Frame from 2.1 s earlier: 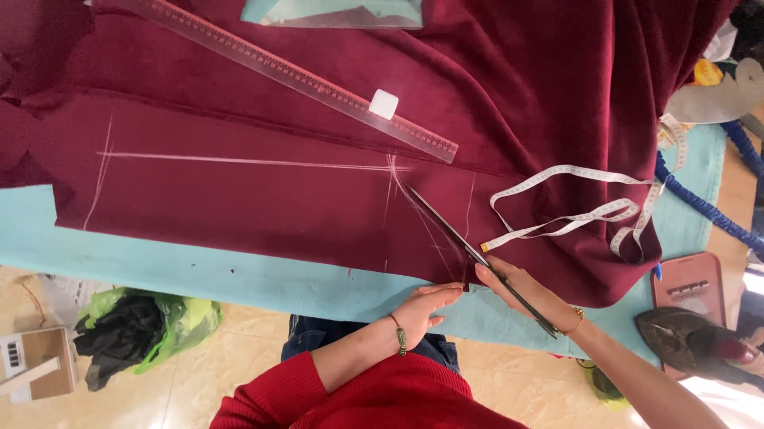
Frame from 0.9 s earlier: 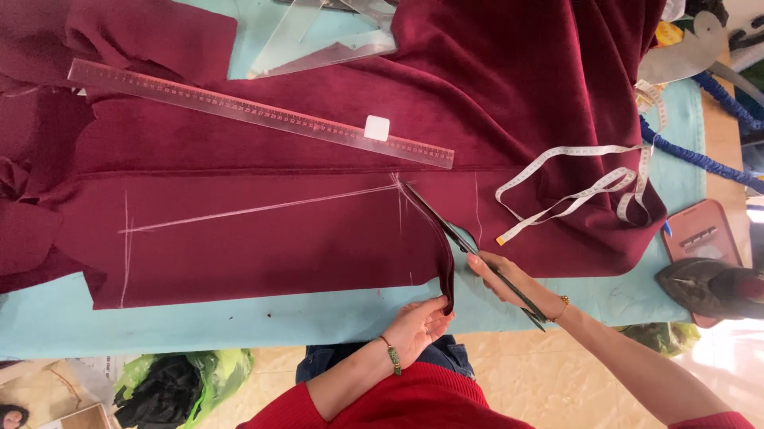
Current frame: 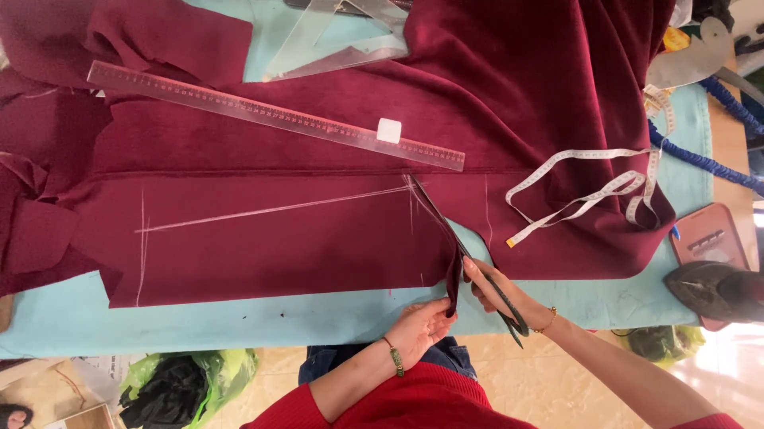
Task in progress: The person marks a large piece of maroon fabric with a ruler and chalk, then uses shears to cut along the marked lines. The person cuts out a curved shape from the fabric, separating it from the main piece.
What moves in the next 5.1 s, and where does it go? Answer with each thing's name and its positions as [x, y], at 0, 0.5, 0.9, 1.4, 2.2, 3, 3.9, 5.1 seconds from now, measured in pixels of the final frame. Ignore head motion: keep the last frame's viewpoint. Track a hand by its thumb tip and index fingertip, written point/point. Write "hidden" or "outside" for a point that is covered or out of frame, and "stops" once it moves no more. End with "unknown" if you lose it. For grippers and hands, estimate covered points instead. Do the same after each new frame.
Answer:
large black-handled tailor's shears: [467, 257] [468, 259] [472, 261] [497, 220] [469, 170] [438, 178] [408, 184] [345, 193]
left hand: [449, 300]/[451, 304] [449, 299]/[452, 303] [458, 294]/[458, 303] [464, 241]/[439, 202] [464, 243]/[439, 203] [465, 250]/[438, 211] [465, 252]/[438, 214] [461, 255]/[435, 216]
right hand: [464, 259]/[479, 284] [466, 258]/[481, 285] [470, 264]/[485, 288] [503, 220]/[498, 234] [472, 178]/[467, 176] [446, 188]/[457, 193] [411, 192]/[431, 195] [345, 203]/[372, 196]

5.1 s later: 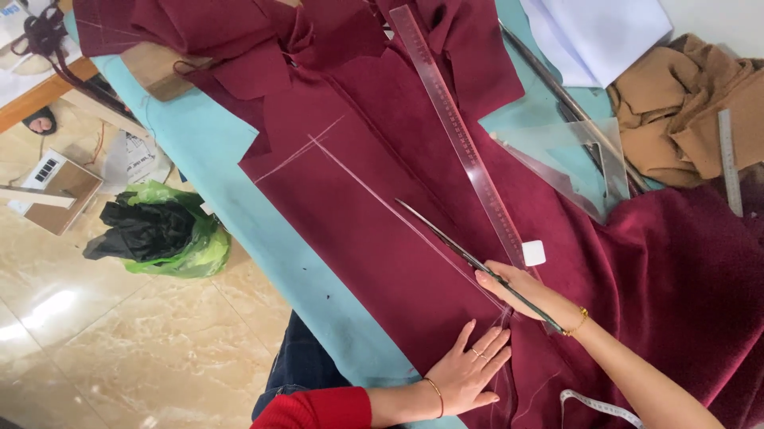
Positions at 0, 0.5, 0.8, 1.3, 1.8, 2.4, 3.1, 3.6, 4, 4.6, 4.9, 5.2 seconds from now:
large black-handled tailor's shears: [480, 266] [452, 243] [449, 236] [428, 215] [412, 203] [409, 201] [407, 206] [391, 208] [382, 204] [245, 321] [207, 316] [182, 277]
left hand: [499, 398]/[512, 348] [497, 395]/[510, 344] [500, 398]/[512, 342] [499, 390]/[513, 340] [493, 386]/[513, 335] [466, 372]/[497, 343] [264, 153]/[254, 125] [262, 150]/[252, 124] [260, 148]/[250, 126] [241, 144]/[245, 130] [235, 142]/[242, 129] [234, 135]/[243, 132]
right hand: [474, 274]/[495, 289] [446, 250]/[463, 269] [443, 243]/[462, 265] [418, 216]/[438, 240] [400, 208]/[422, 226] [399, 208]/[422, 223] [395, 210]/[416, 233] [382, 208]/[395, 232] [371, 206]/[389, 232] [243, 349]/[238, 335] [212, 320]/[186, 328] [180, 279]/[193, 256]

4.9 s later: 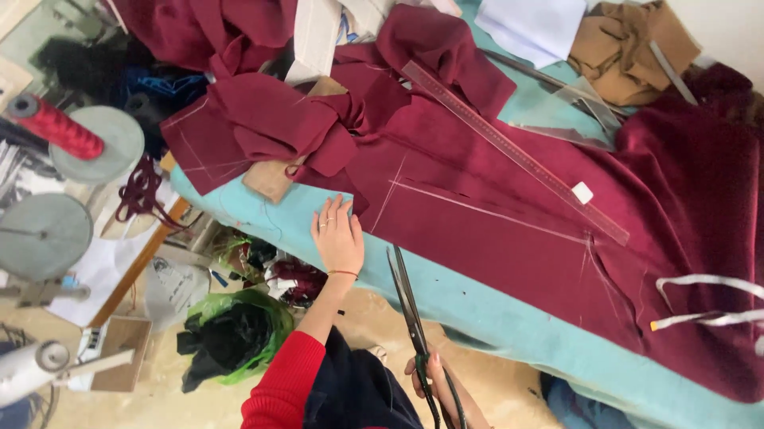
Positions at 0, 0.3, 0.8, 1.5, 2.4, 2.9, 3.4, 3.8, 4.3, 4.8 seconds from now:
large black-handled tailor's shears: [421, 348] [386, 329] [333, 279] [333, 266] [331, 267] [337, 256] [341, 253] [348, 244] stops
left hand: [352, 216]/[350, 204] [342, 213]/[344, 207] [357, 219]/[352, 230] stops
right hand: [432, 346]/[406, 367] [397, 327]/[374, 313] [331, 281]/[308, 294] [331, 265]/[310, 285] [333, 266]/[312, 275] [341, 249]/[319, 258] [340, 247]/[321, 263] [349, 236]/[331, 253] stops

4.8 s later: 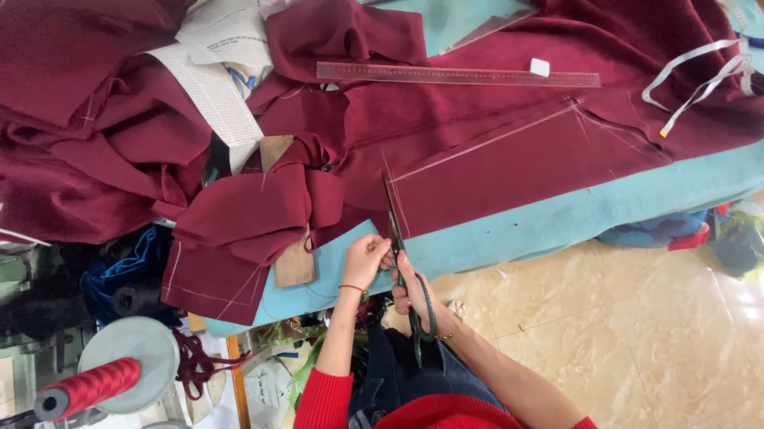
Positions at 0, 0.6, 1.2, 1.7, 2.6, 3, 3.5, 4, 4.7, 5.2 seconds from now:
large black-handled tailor's shears: [402, 265] [484, 220] [515, 135] [492, 106] [487, 127] [492, 118] [487, 137] [490, 122] [533, 158] [569, 183]
maroon fabric sleeve piece with curved end: [507, 170] [507, 170] [507, 170] [507, 170] [507, 170] [507, 170] [507, 170] [507, 170] [507, 170] [546, 149]
left hand: [390, 241]/[389, 248] [356, 187]/[357, 181] [382, 182]/[377, 185] [385, 182]/[377, 182] [387, 181]/[378, 181] [388, 180]/[381, 182] [389, 181]/[382, 183] [389, 185]/[383, 183] [403, 240]/[395, 242] [468, 205]/[467, 214]
right hand: [402, 252]/[393, 278] [494, 235]/[471, 250] [510, 170]/[495, 168] [486, 142]/[468, 147] [476, 154]/[470, 163] [480, 144]/[488, 161] [478, 163]/[478, 168] [484, 153]/[477, 156] [538, 177]/[516, 191] [559, 218]/[541, 221]

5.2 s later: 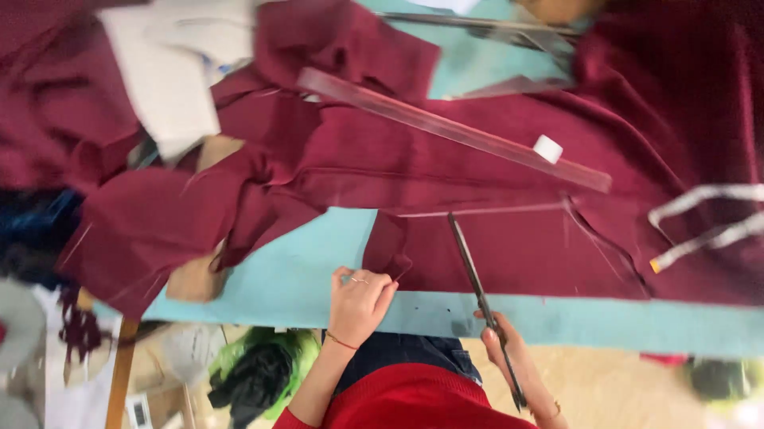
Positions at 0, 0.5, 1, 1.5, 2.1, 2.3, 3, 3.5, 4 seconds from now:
large black-handled tailor's shears: [486, 311] [622, 317] [685, 301] outside outside outside outside stops
maroon fabric sleeve piece with curved end: [495, 253] [499, 249] [502, 249] [505, 247] [521, 249] [518, 243] [499, 250] [491, 289] [499, 262]
left hand: [392, 280]/[387, 289] [351, 267]/[334, 256] [374, 230]/[360, 211] [424, 238]/[404, 211] [419, 231]/[411, 230] [411, 232]/[410, 229] [375, 283]/[379, 281] [337, 356]/[344, 349] [331, 266]/[338, 259]
right hand: [484, 327]/[472, 316] [611, 312]/[608, 313] [672, 304]/[669, 303] outside outside outside [539, 250]/[557, 208] [591, 349]/[587, 337] [635, 335]/[615, 300]

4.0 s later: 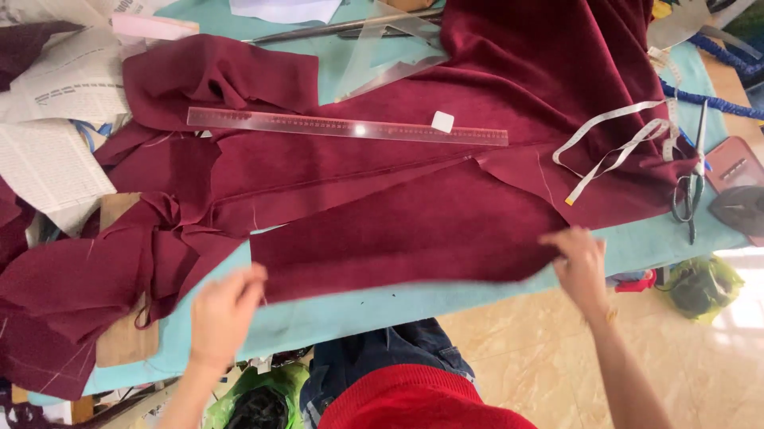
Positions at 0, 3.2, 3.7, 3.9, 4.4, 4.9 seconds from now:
large black-handled tailor's shears: [696, 175] [696, 175] [696, 175] [707, 176] [702, 173] [714, 228]
maroon fabric sleeve piece with curved end: [412, 235] [334, 257] [341, 251] [355, 246] [361, 253] [359, 252]
left hand: [258, 285]/[263, 277] [189, 338]/[190, 329] [378, 280]/[364, 265] [481, 280]/[472, 259] [507, 290]/[505, 278] [504, 327]/[496, 319]
right hand: [568, 267]/[542, 240] [465, 271]/[457, 266] [671, 221]/[686, 211] [680, 216]/[692, 202] [693, 210]/[704, 193] [718, 260]/[734, 248]

